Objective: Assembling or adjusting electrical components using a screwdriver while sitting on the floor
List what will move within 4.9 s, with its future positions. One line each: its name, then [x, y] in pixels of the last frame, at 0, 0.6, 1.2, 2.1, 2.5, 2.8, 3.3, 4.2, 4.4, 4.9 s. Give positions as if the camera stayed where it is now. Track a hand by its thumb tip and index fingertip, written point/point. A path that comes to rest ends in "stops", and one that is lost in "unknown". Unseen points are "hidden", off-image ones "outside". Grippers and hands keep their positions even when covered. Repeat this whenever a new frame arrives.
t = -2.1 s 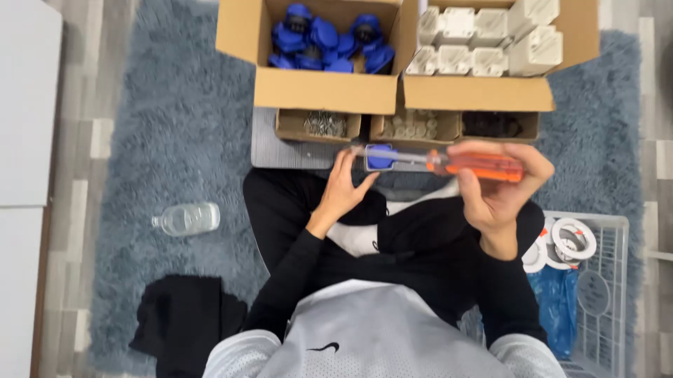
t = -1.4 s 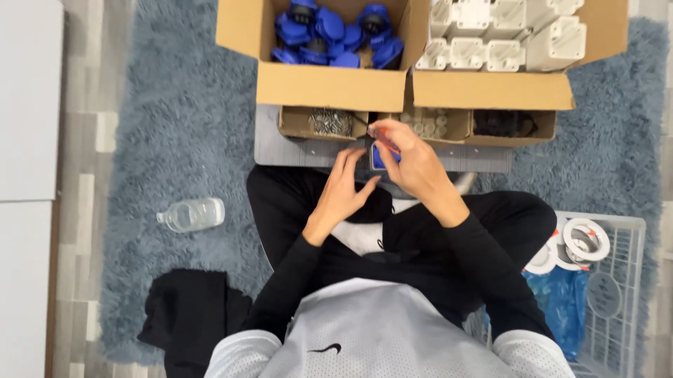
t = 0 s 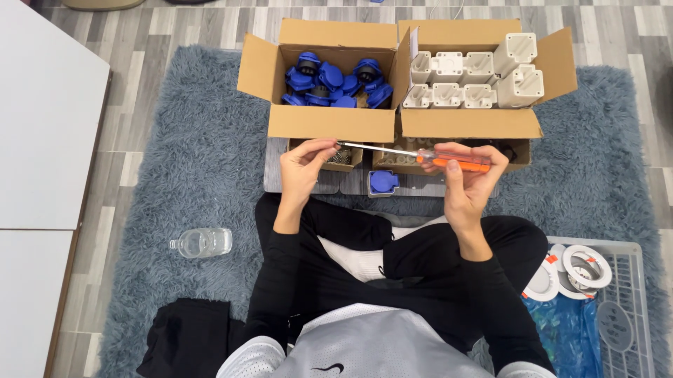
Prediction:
orange-handled screwdriver: [426, 159] [434, 159] [444, 139] [410, 142] [407, 146] [408, 145] [406, 146] [400, 148] stops
small metal screw: [340, 144] [343, 155] [389, 168] hidden hidden hidden hidden hidden hidden hidden
left hand: [335, 150]/[334, 143] [343, 154]/[341, 150] [388, 201]/[376, 174] [387, 201]/[380, 180] stops
right hand: [452, 159]/[474, 150] [454, 160]/[482, 146] [454, 134]/[478, 98] [395, 138]/[408, 100] [413, 148]/[403, 106] [392, 138]/[400, 107] [400, 150]/[396, 114] [381, 143]/[388, 113] [413, 159]/[384, 115] [380, 147]/[386, 113]

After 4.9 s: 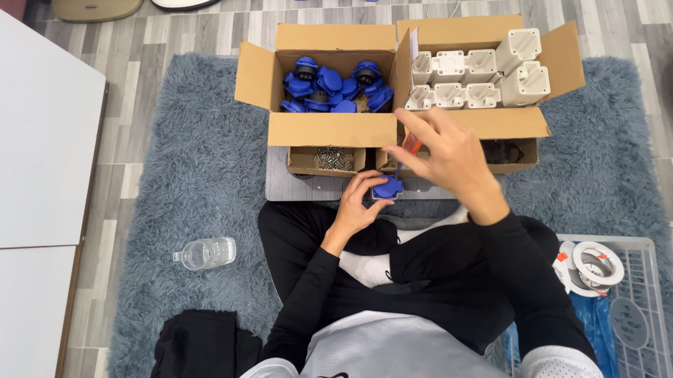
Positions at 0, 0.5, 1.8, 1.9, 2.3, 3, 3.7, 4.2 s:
orange-handled screwdriver: [409, 147] [412, 143] [415, 149] [414, 149] [420, 145] [385, 154] [422, 153] [438, 158]
left hand: [394, 201]/[388, 179] [394, 201]/[387, 179] [393, 200]/[388, 180] [390, 199]/[388, 179] [393, 203]/[386, 184] [403, 210]/[388, 185] [341, 157]/[344, 151] [337, 162]/[339, 156]
right hand: [388, 146]/[394, 111] [395, 145]/[394, 115] [399, 151]/[405, 118] [397, 148]/[406, 114] [426, 145]/[454, 113] [383, 157]/[396, 142] [438, 150]/[461, 137] [463, 154]/[485, 144]

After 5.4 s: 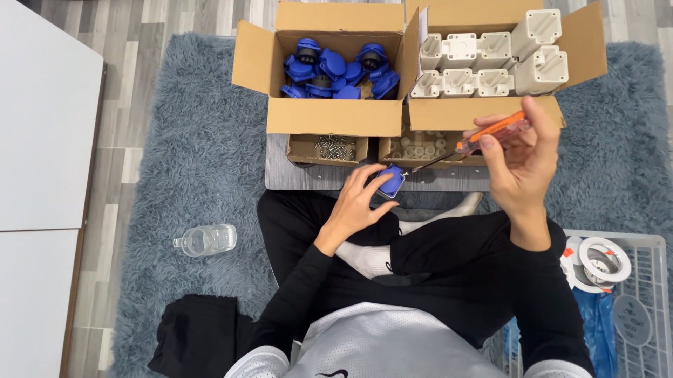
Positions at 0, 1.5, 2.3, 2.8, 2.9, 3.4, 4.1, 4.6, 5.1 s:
orange-handled screwdriver: [471, 144] [431, 141] [441, 131] [422, 132] [425, 133] [419, 140] [420, 141] [419, 149] [422, 143]
right hand: [484, 139]/[524, 101] [424, 138]/[426, 102] [432, 138]/[442, 93] [417, 140]/[417, 103] [411, 138]/[417, 102] [418, 150]/[407, 115] [414, 152]/[406, 116] [426, 159]/[401, 114] [400, 136]/[404, 107]

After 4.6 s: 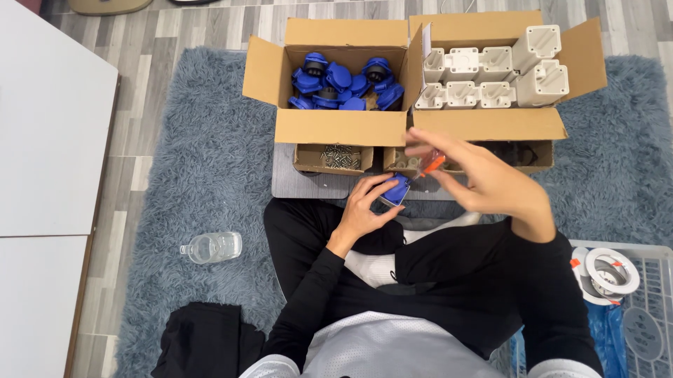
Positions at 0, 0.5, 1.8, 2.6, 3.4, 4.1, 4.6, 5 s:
orange-handled screwdriver: [429, 165] [431, 159] [430, 159] [436, 163] [386, 162] [438, 188] [449, 196] [450, 195]
left hand: [403, 205]/[399, 181] [403, 205]/[398, 181] [403, 205]/[399, 181] [404, 205]/[400, 181] [403, 205]/[399, 184] [351, 181]/[349, 168] [350, 185]/[353, 184] [352, 190]/[350, 188]
right hand: [435, 174]/[411, 131] [410, 152]/[414, 124] [408, 151]/[418, 126] [425, 157]/[437, 126] [376, 165]/[383, 149] [459, 193]/[487, 183] [472, 197]/[501, 188] [479, 196]/[506, 187]

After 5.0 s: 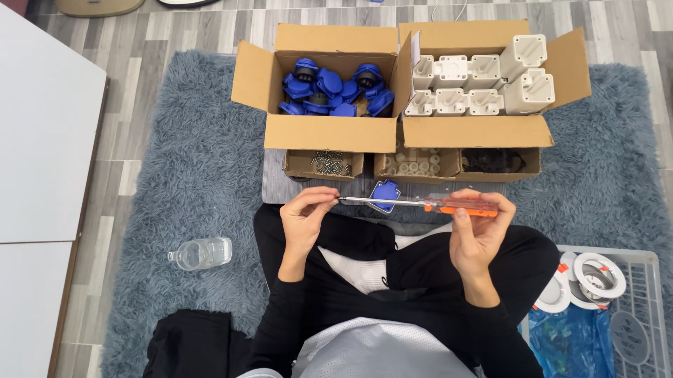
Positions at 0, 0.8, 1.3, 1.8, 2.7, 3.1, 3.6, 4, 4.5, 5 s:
orange-handled screwdriver: [433, 205] [435, 201] [396, 207] [333, 189] [370, 192] [365, 192] [369, 194] [370, 191] [376, 193] [375, 196]
small metal screw: [339, 198] [344, 204] [353, 204] [366, 205] hidden hidden hidden hidden hidden hidden
left hand: [337, 199]/[335, 197] [346, 206]/[339, 205] [388, 215]/[395, 198] [348, 199]/[317, 170] [368, 193]/[381, 176] [373, 194]/[382, 175] [370, 196]/[383, 179] [378, 196]/[385, 174] stops
right hand: [460, 206]/[486, 197] [460, 204]/[495, 183] [384, 218]/[405, 189] [378, 215]/[387, 194] [377, 210]/[382, 197] stops

